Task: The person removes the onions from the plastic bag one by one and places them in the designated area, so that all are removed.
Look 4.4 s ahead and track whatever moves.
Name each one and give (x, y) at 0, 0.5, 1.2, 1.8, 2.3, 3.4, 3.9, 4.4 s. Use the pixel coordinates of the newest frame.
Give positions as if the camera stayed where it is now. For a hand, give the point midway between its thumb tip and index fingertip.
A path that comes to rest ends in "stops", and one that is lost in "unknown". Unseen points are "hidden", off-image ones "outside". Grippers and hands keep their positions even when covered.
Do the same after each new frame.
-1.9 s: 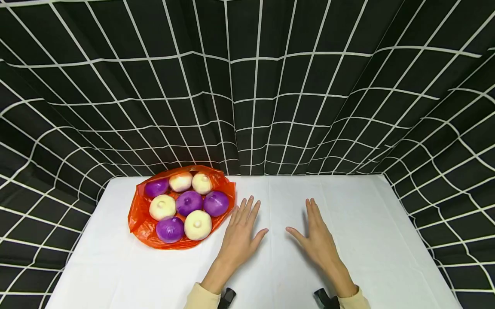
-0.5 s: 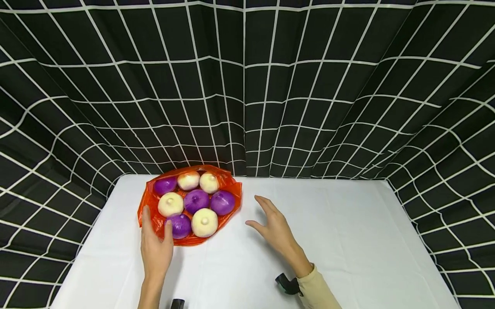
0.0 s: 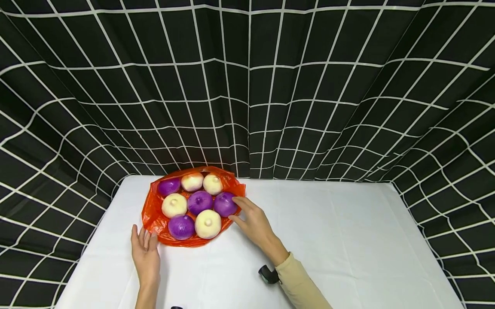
purple onion: (226, 204) (225, 204) (225, 204) (244, 193) (263, 190) stops
left hand: (146, 229) (157, 229) (162, 234) stops
right hand: (235, 208) (228, 204) (231, 204) (249, 195) (270, 191) (264, 189) (220, 218) (212, 226)

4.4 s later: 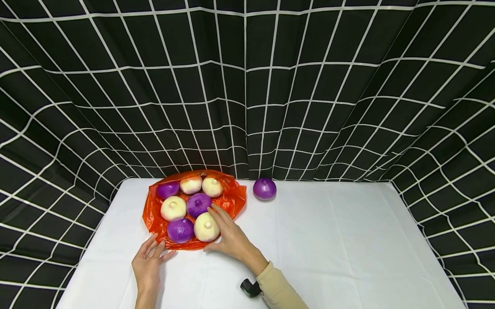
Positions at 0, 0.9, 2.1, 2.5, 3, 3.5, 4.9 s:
white onion: (207, 227) (212, 223) (285, 206) (294, 197) (293, 189) stops
right hand: (210, 228) (216, 225) (288, 207) (299, 197) (298, 189) (298, 188) (238, 204)

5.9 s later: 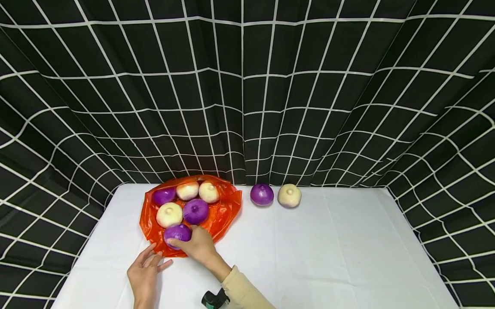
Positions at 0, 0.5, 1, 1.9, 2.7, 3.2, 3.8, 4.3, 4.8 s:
purple onion: (177, 236) (176, 237) (187, 230) (237, 211) (285, 192) (307, 188) (315, 193) stops
right hand: (182, 235) (181, 237) (191, 228) (240, 212) (289, 192) (312, 188) (321, 192) (319, 192) (318, 182)

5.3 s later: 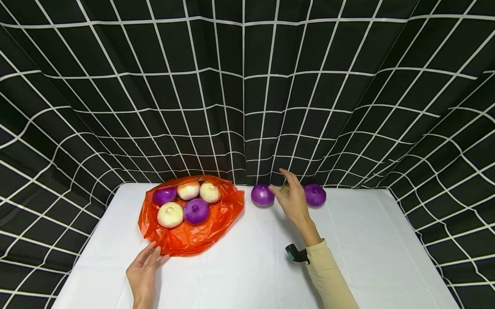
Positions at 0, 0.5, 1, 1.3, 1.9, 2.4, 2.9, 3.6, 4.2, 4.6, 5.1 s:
purple onion: (196, 211) (196, 211) (196, 211) (195, 212) (196, 214) (206, 212) (224, 209) (266, 200) (300, 197) (322, 194) (340, 193)
right hand: (280, 178) (227, 200) (202, 206) (198, 211) (198, 214) (208, 213) (227, 210) (268, 201) (304, 199) (327, 195) (345, 193)

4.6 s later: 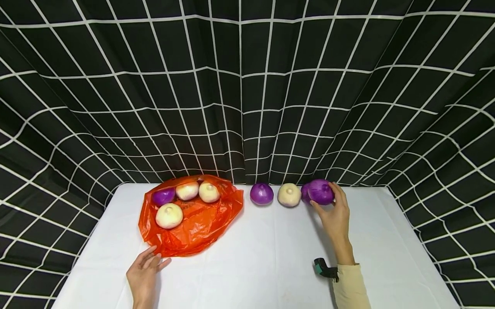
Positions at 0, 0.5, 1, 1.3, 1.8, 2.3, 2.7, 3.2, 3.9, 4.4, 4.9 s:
purple onion: (321, 192) (338, 192) stops
white onion: (169, 215) (169, 215) (169, 215) (169, 215) (169, 215) (169, 215) (169, 215) (169, 215) (167, 215) (182, 216) (204, 210)
right hand: (326, 193) (344, 192) (342, 192) (341, 189) (296, 186) (241, 195) (217, 198) (186, 208) (171, 215) (184, 215) (207, 210)

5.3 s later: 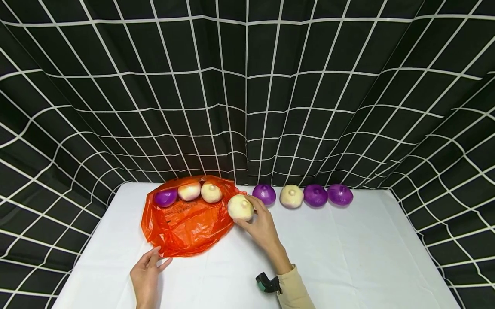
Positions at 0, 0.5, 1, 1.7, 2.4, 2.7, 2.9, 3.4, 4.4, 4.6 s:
white onion: (241, 208) (259, 217) (263, 224) stops
white onion: (211, 192) (211, 192) (211, 192) (211, 192) (211, 192) (211, 190) (209, 190) (202, 200) (230, 218) (239, 216)
right hand: (244, 208) (263, 217) (267, 223) (241, 212) (214, 193) (214, 189) (213, 189) (205, 200) (233, 217) (242, 217)

